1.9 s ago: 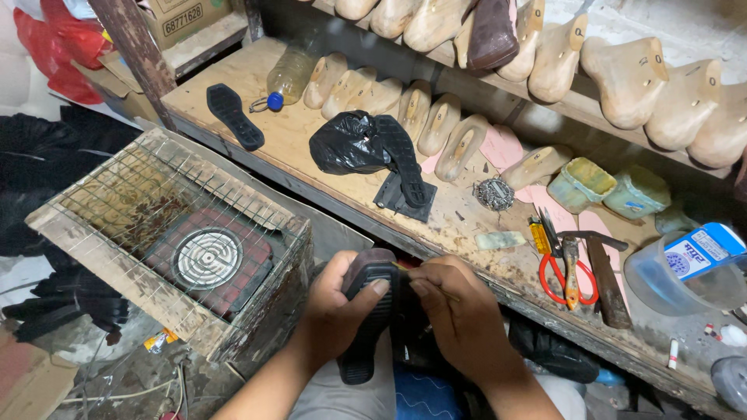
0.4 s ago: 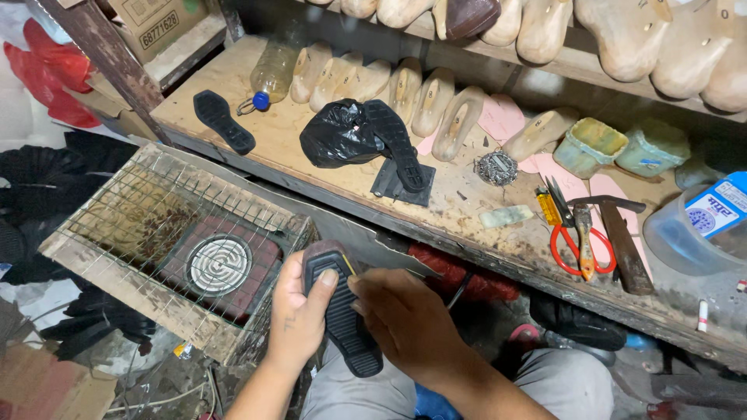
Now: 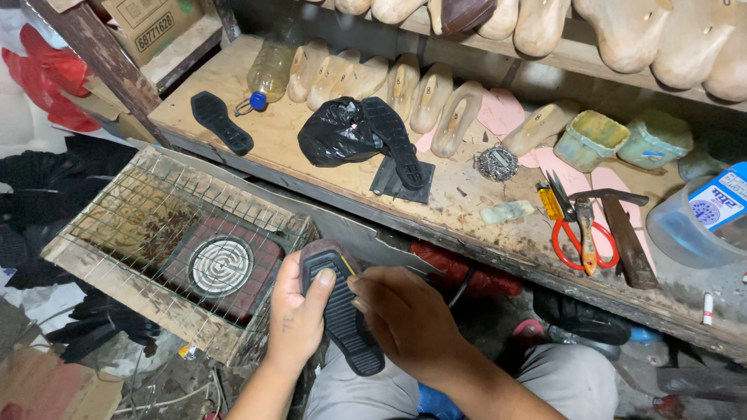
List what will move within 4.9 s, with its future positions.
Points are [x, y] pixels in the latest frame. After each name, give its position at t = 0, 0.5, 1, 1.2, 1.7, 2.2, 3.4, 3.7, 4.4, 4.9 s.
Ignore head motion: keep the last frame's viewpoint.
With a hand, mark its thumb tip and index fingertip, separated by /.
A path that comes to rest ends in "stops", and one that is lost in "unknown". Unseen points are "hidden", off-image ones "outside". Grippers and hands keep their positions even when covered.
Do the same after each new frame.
black ribbed rubber sole: [342, 313] [341, 312] [333, 309] [332, 309] [328, 306] [317, 301] [329, 288] [332, 289] [337, 290] [394, 308]
brown shoe on wooden last: [327, 246] [328, 247] [341, 266] [341, 266] [344, 281] [344, 289] [350, 279] [355, 281] [363, 289] [398, 259]
thin yellow marking pen: [349, 267] [348, 267] [354, 288] [354, 289] [356, 300] [353, 321] [365, 309] [363, 311] [420, 276] [457, 252]
left hand: [330, 272]/[327, 255] [328, 273]/[328, 255] [313, 269]/[314, 254] [312, 267]/[313, 253] [303, 263]/[306, 252] [289, 256]/[295, 244] [305, 233]/[313, 229] [308, 233]/[314, 228] [321, 235]/[327, 228] [431, 277]/[411, 249]
right hand: [361, 306]/[354, 282] [361, 305]/[354, 283] [357, 328]/[359, 308] [359, 330]/[359, 309] [363, 341]/[359, 319] [361, 356]/[355, 334] [381, 339]/[377, 319] [376, 339]/[371, 320] [404, 319]/[398, 311] [430, 258]/[423, 235]

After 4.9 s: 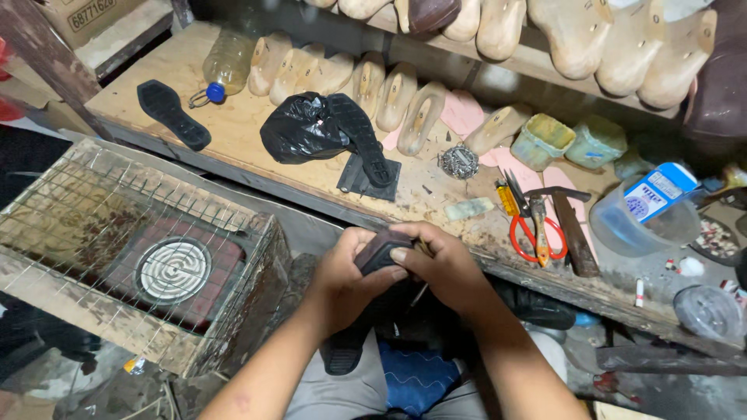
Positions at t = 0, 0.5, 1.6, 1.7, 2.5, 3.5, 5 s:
black ribbed rubber sole: [363, 306] [384, 303] [382, 308] [382, 307] [383, 308] [368, 302] [384, 294]
brown shoe on wooden last: [366, 257] [400, 256] [394, 255] [395, 254] [393, 257] [377, 255] [372, 276]
thin yellow marking pen: [424, 249] hidden [450, 256] [451, 254] [458, 254] [437, 247] [451, 253]
left hand: [399, 274]/[379, 246] [421, 280]/[412, 257] [418, 273]/[403, 252] [418, 273]/[404, 251] [414, 279]/[403, 253] [396, 275]/[390, 247] [376, 320]/[354, 258]
right hand: [398, 254]/[390, 232] [460, 245]/[448, 231] [432, 248]/[427, 247] [433, 247]/[429, 246] [443, 247]/[439, 244] [409, 256]/[409, 236] [430, 258]/[424, 245]

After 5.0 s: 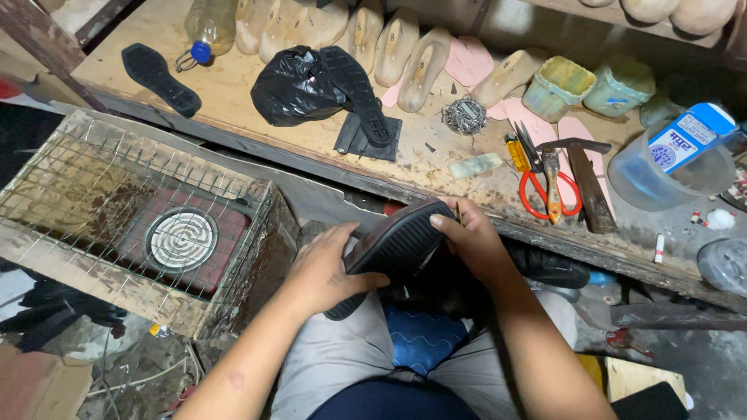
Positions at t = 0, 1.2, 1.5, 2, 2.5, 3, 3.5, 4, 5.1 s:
black ribbed rubber sole: [389, 258] [383, 258] [382, 257] [385, 258] [386, 258] [329, 225] [316, 230] stops
brown shoe on wooden last: [376, 240] [370, 238] [370, 236] [370, 240] [371, 241] [346, 234] [294, 227] [290, 222] [294, 220]
thin yellow marking pen: [458, 213] [386, 256] [381, 255] [404, 235] [421, 225] [365, 261] hidden hidden hidden
left hand: [380, 283]/[356, 222] [384, 271]/[378, 220] [385, 270]/[379, 220] [387, 274]/[381, 221] [387, 275]/[382, 221] [340, 237]/[316, 206] [331, 237]/[301, 211] [329, 236]/[299, 212] [337, 232]/[302, 212]
right hand: [435, 220]/[429, 206] [388, 260]/[386, 256] [390, 259]/[387, 257] [406, 240]/[404, 238] [423, 224]/[424, 222] [386, 273]/[377, 267] [351, 280]/[340, 266] [350, 279]/[338, 269] [359, 278]/[352, 270]

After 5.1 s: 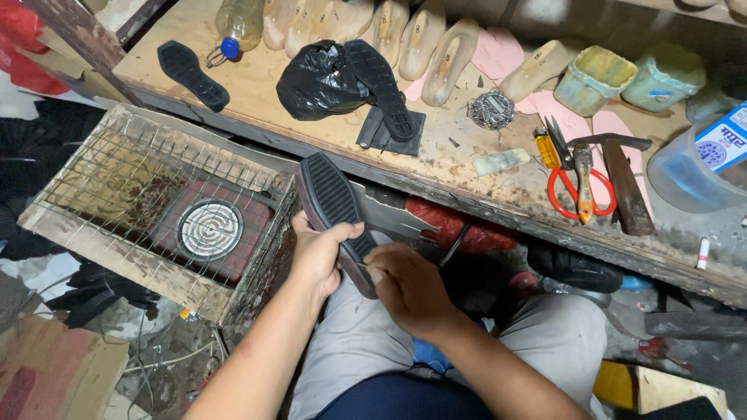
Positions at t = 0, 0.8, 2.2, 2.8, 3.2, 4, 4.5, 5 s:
black ribbed rubber sole: [340, 219] [342, 220] [360, 216] [434, 131] stops
brown shoe on wooden last: [315, 213] [317, 218] [347, 252] [348, 255] [355, 234] [369, 250] [378, 249] [379, 251]
thin yellow marking pen: hidden [353, 278] hidden [451, 158] [389, 222] [457, 281] [451, 263] [445, 269]
left hand: [357, 227]/[324, 206] [358, 228]/[323, 211] [301, 226]/[359, 225] [304, 254]/[342, 224] [343, 242]/[346, 202] [337, 237]/[373, 203] [362, 236]/[386, 205] [367, 238]/[389, 210]
right hand: [378, 273]/[371, 265] [364, 287]/[345, 258] [386, 266]/[381, 232] [438, 158]/[455, 127] [363, 247]/[373, 185] [520, 225]/[427, 246] [409, 274]/[408, 263] [404, 278]/[406, 271]

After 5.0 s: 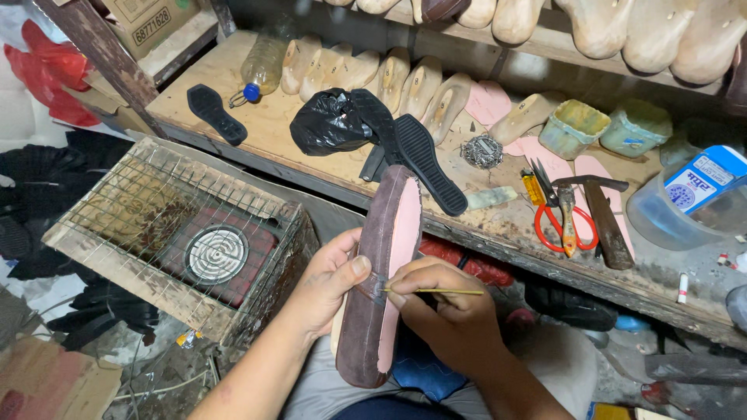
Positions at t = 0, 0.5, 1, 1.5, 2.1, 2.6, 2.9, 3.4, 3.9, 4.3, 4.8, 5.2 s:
black ribbed rubber sole: [428, 165] [428, 165] [428, 165] [428, 165] [529, 182] [642, 201] [722, 22] outside [641, 11] stops
brown shoe on wooden last: [376, 275] [376, 275] [343, 248] [332, 251] [447, 118] outside outside outside outside stops
thin yellow marking pen: [437, 292] [434, 294] [408, 284] [388, 277] [488, 219] [596, 156] [676, 109] outside outside hidden hidden hidden
brown strapped shoe on wooden last: [740, 87] [740, 87] [740, 87] [740, 87] [740, 87] [740, 87] [740, 87] [740, 87] [740, 87] outside outside [398, 209]
left hand: [365, 260]/[386, 237] [364, 257]/[384, 235] [307, 232]/[341, 222] [327, 244]/[339, 233] [457, 141]/[441, 88] outside outside [568, 21]/outside [417, 249]/[412, 222] [367, 258]/[368, 245] [404, 274]/[402, 252] [435, 262]/[420, 225]
right hand: [398, 300]/[400, 292] [401, 303]/[400, 294] [403, 287]/[391, 267] [382, 308]/[391, 244] [451, 185]/[452, 166] [607, 270]/[604, 226] [661, 128]/[668, 87] [622, 11]/[635, 26] outside outside outside/[729, 137] [457, 262]/[435, 255]

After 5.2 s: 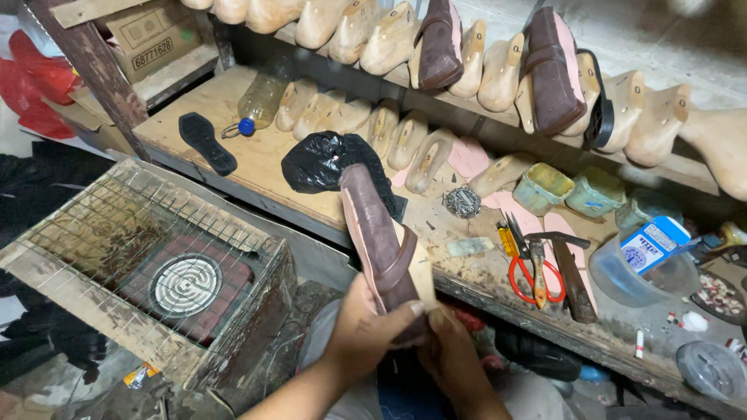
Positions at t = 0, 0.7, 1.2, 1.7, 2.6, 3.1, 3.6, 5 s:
thin yellow marking pen: hidden [430, 248] [429, 249] [403, 239] [431, 286] [444, 309] hidden [418, 291]
brown strapped shoe on wooden last: [386, 254] [367, 281] [352, 303] [340, 289] [364, 334] [373, 331] [362, 338] [352, 333]
black rubber sole: [207, 144] [207, 144] [207, 144] [207, 144] [207, 144] [207, 141] [295, 242] [310, 319]
left hand: [418, 309]/[404, 270] [333, 327]/[319, 277] [306, 315]/[336, 316] [291, 304]/[334, 316] [275, 218]/[265, 211] [227, 151]/[224, 159] [291, 279]/[286, 234] [266, 364]/[284, 329]
right hand: [437, 308]/[414, 300] [416, 255]/[409, 251] [417, 254]/[412, 253] [391, 245]/[386, 230] [423, 310]/[418, 296] [429, 315]/[424, 297] [416, 310]/[415, 292] [406, 306]/[401, 286]

